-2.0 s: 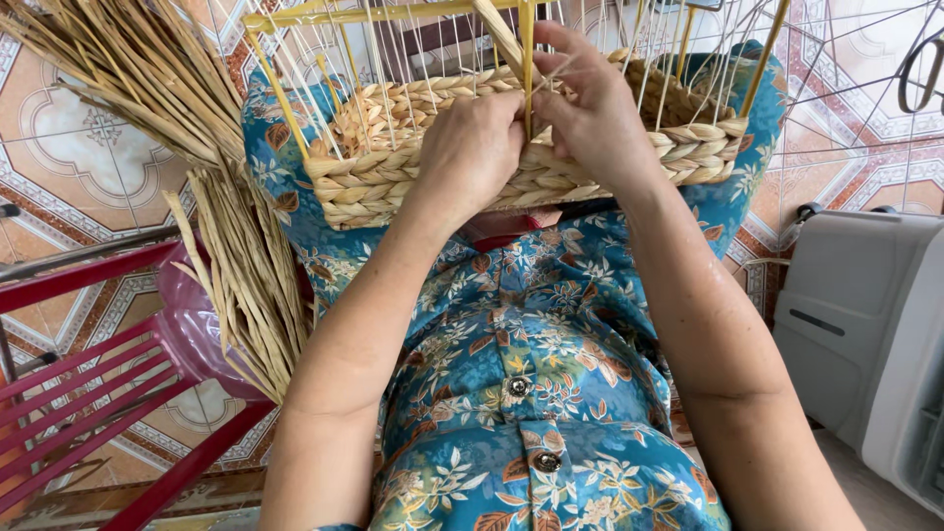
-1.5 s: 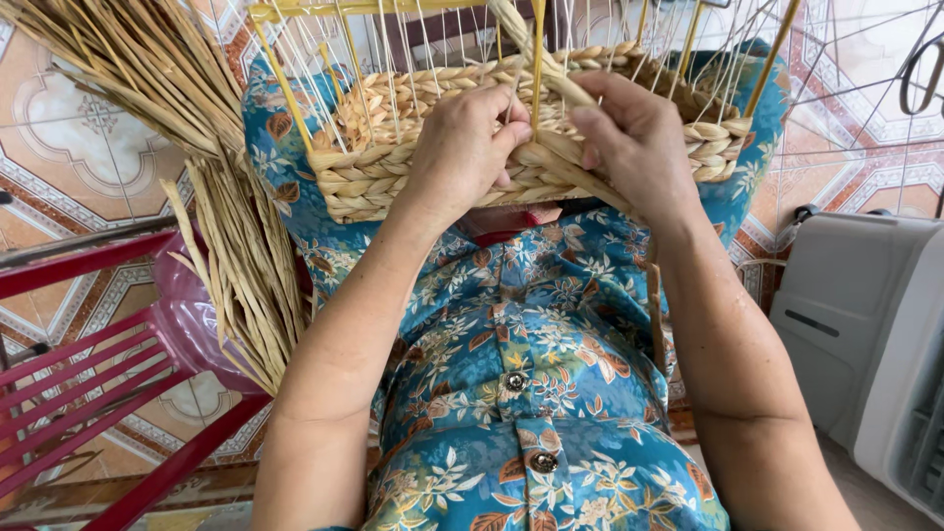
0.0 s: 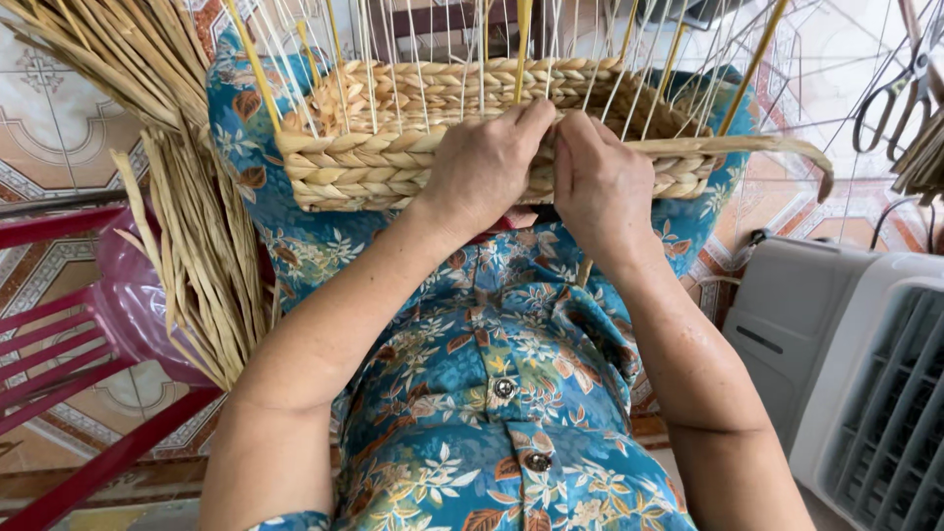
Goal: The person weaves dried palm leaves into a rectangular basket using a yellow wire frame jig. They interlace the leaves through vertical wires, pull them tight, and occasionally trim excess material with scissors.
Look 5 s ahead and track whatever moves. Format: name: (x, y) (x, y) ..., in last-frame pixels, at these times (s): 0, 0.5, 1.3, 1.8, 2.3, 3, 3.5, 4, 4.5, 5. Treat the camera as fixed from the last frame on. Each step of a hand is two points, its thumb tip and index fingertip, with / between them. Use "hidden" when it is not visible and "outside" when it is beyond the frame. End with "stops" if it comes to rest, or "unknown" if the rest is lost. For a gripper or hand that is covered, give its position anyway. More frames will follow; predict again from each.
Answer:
woven basket on yellow wire frame: (494, 121) (480, 116) (478, 119) (486, 112) (488, 117) (484, 115) (485, 114) (483, 113) (472, 114) (480, 111)
dried palm leaf strand: (708, 145) (708, 179) (586, 228) (599, 187) (730, 52) (623, 158) (672, 155) (607, 163) (655, 201) (639, 181)
left hand: (537, 132)/(538, 126) (535, 126)/(527, 135) (545, 142)/(554, 140) (568, 157)/(566, 143) (546, 149)/(544, 137) (581, 142)/(587, 141) (566, 134)/(576, 106) (572, 139)/(569, 139) (589, 137)/(586, 132) (593, 147)/(593, 121)
right hand: (557, 137)/(566, 145) (580, 165)/(571, 150) (622, 162)/(637, 144) (610, 192)/(615, 188) (588, 113)/(587, 92) (650, 167)/(662, 152) (631, 238)/(594, 234) (620, 134)/(613, 121) (675, 157)/(690, 147) (651, 202)/(666, 184)

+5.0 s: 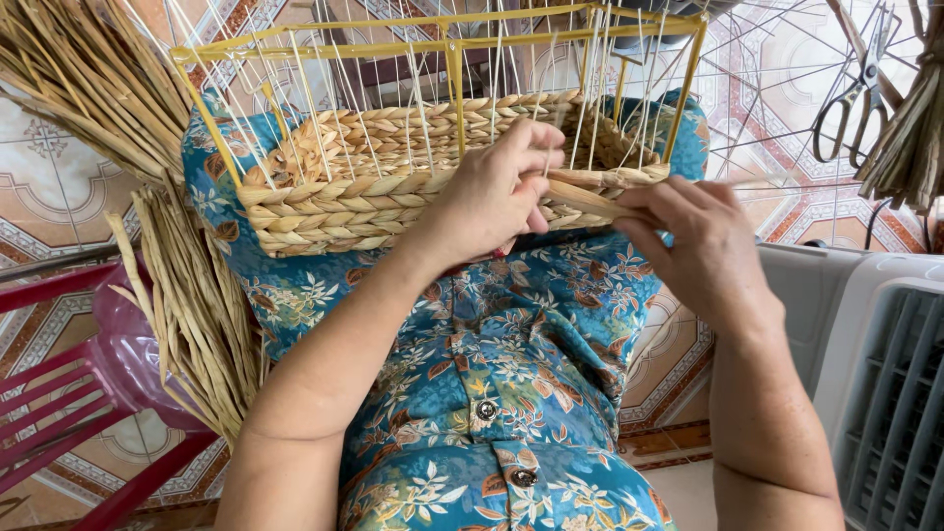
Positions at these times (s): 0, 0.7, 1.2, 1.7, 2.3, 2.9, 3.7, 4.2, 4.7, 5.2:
dried palm leaf strand: (597, 202) (620, 76) (618, 179) (613, 181) (588, 186) (654, 214) (661, 127) (640, 164) (639, 175) (642, 193)
left hand: (551, 174)/(549, 150) (545, 155)/(543, 161) (573, 153)/(580, 155) (588, 198)/(589, 160) (571, 157)/(567, 160) (590, 148)/(598, 144) (602, 158)/(595, 152) (609, 157)/(607, 160) (615, 139)/(622, 142) (636, 178)/(630, 168)
right hand: (609, 221)/(622, 203) (630, 141)/(625, 141) (651, 187)/(667, 193) (632, 221)/(640, 205) (611, 162)/(606, 158) (656, 186)/(674, 179) (623, 161)/(621, 146) (662, 138)/(659, 130) (670, 182)/(671, 181) (687, 192)/(697, 176)

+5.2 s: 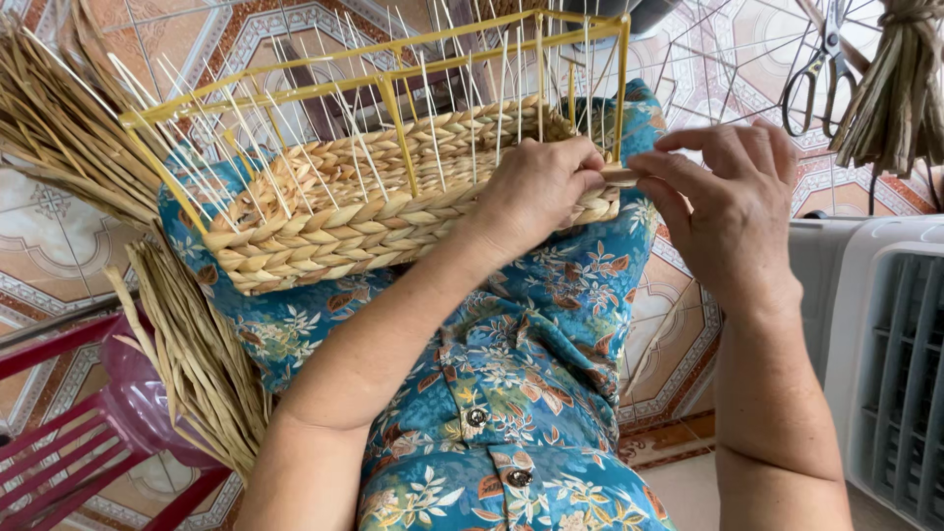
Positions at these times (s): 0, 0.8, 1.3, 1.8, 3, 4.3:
woven basket on yellow wire frame: (401, 168) (403, 166) (407, 165) (411, 172) (430, 164) (491, 184)
dried palm leaf strand: (608, 189) (649, 218) (642, 210) (625, 73) (687, 146) (717, 250)
left hand: (600, 175)/(593, 166) (589, 154)/(598, 152) (580, 158)/(577, 115) (619, 185)/(601, 180) (611, 159)/(607, 114) (589, 202)/(571, 193)
right hand: (644, 186)/(652, 169) (638, 151)/(658, 130) (668, 156)/(680, 143) (615, 126)/(617, 118) (730, 124)/(720, 107) (764, 142)/(712, 109)

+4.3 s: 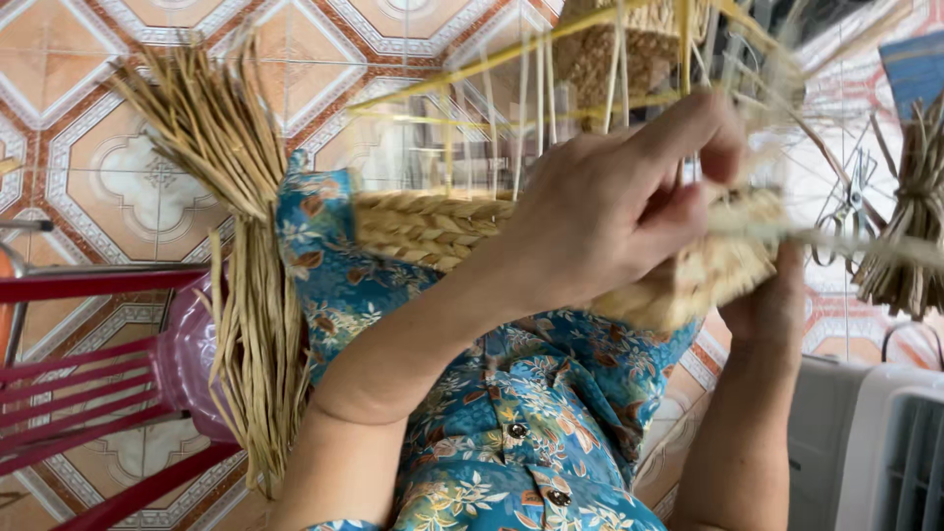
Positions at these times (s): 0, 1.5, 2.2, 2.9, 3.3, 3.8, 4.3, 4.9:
woven basket on yellow wire frame: (568, 207) (525, 223) (459, 223) (463, 228) (457, 231) (436, 242) (436, 242) (466, 242)
dried palm leaf strand: (782, 233) (504, 388) (462, 349) (458, 347) (449, 352) (461, 435) (461, 435) (433, 353)
long dried palm leaf strand: hidden hidden hidden (213, 286) (164, 302) (244, 304) (238, 304) (659, 395)
left hand: (680, 197)/(674, 180) (443, 272)/(438, 265) (357, 277)/(371, 253) (224, 311)/(207, 317) (191, 316)/(195, 311) (242, 342)/(251, 335) (239, 339)/(241, 337) (394, 303)/(383, 283)
right hand: (797, 227)/(754, 198) (430, 316)/(418, 301) (497, 319)/(483, 300) (472, 361)/(455, 345) (471, 360)/(453, 344) (357, 343)/(338, 308) (359, 329)/(339, 289) (666, 303)/(672, 291)

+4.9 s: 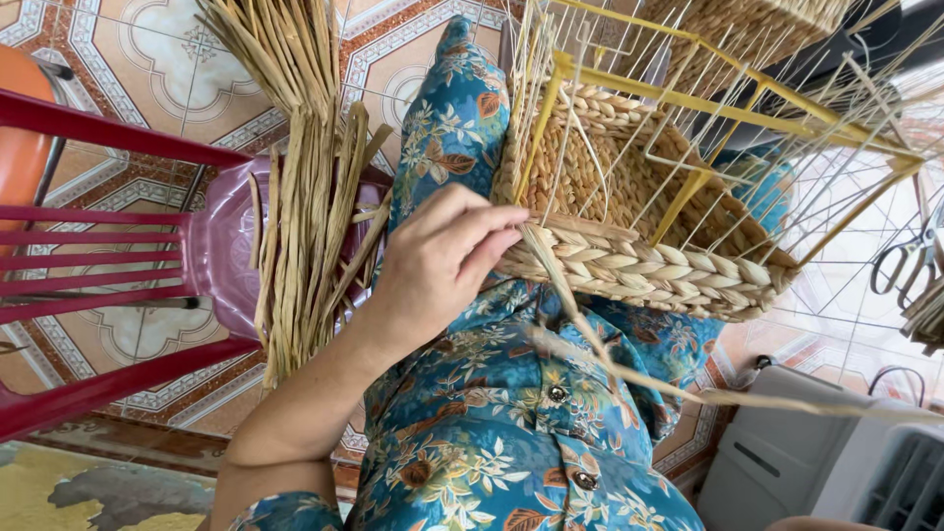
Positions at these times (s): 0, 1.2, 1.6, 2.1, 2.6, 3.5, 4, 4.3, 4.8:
woven basket on yellow wire frame: (649, 192) (663, 185) (663, 189) (655, 183) (669, 190) (667, 193) (667, 193) (654, 197) (657, 193)
dried palm leaf strand: (568, 302) (575, 311) (543, 268) (665, 223) (629, 279) hidden hidden hidden hidden
long dried palm leaf strand: (723, 398) (515, 260) (601, 242) (588, 251) (570, 285) (618, 317) (616, 274) (746, 249) (720, 247)
left hand: (517, 241)/(515, 216) (531, 247)/(528, 232) (544, 220)/(537, 196) (565, 229)/(560, 216) (559, 243)/(559, 226) (568, 227)/(580, 225) (583, 239)/(590, 208) (594, 244)/(579, 231) (575, 242)/(576, 225)
right hand: (758, 311)/(766, 300) (541, 232)/(549, 216) (550, 316)/(573, 292) (606, 276)/(613, 256) (592, 242)/(592, 218) (655, 268)/(671, 259) (601, 286)/(608, 259) (638, 282)/(633, 263) (679, 242)/(673, 243)

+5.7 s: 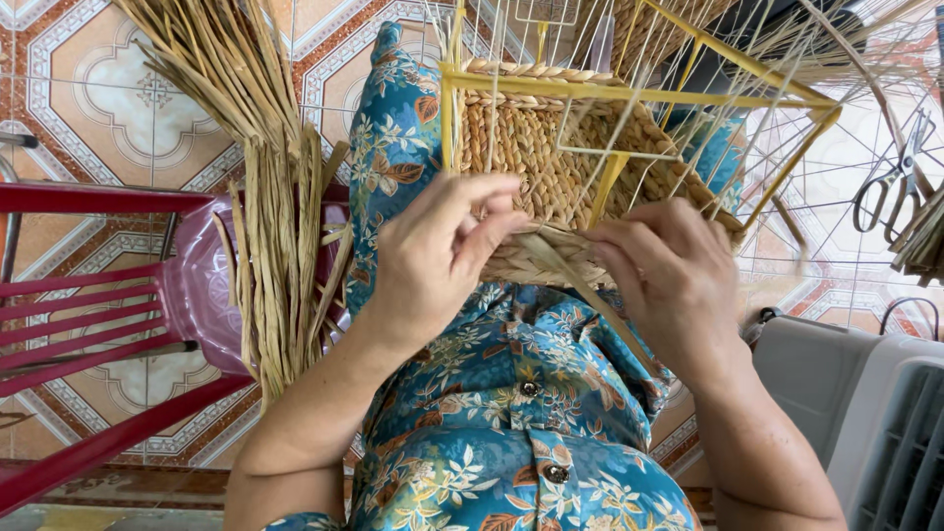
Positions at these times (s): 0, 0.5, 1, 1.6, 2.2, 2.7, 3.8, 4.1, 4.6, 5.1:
woven basket on yellow wire frame: (590, 162) (585, 169) (590, 171) (588, 168) (588, 168) (585, 165) (591, 167) (590, 172) (608, 173) (595, 171)
long dried palm leaf strand: (575, 236) (592, 259) (572, 266) (569, 262) (605, 283) (599, 268) (741, 356) (444, 219) (599, 157) (720, 177)
left hand: (531, 223)/(524, 194) (565, 228)/(553, 227) (556, 226)/(551, 212) (544, 220)/(539, 210) (570, 223)/(577, 219) (580, 215)/(571, 196) (591, 235)/(585, 215) (581, 219)/(574, 216) (512, 187)/(510, 161) (543, 296)/(548, 208)
right hand: (594, 253)/(596, 238) (638, 252)/(638, 233) (604, 258)/(610, 240) (591, 236)/(576, 227) (634, 244)/(651, 235) (602, 286)/(618, 282) (634, 157)/(625, 147) (693, 174)/(678, 168) (785, 212)/(761, 216) (847, 265)/(827, 261)

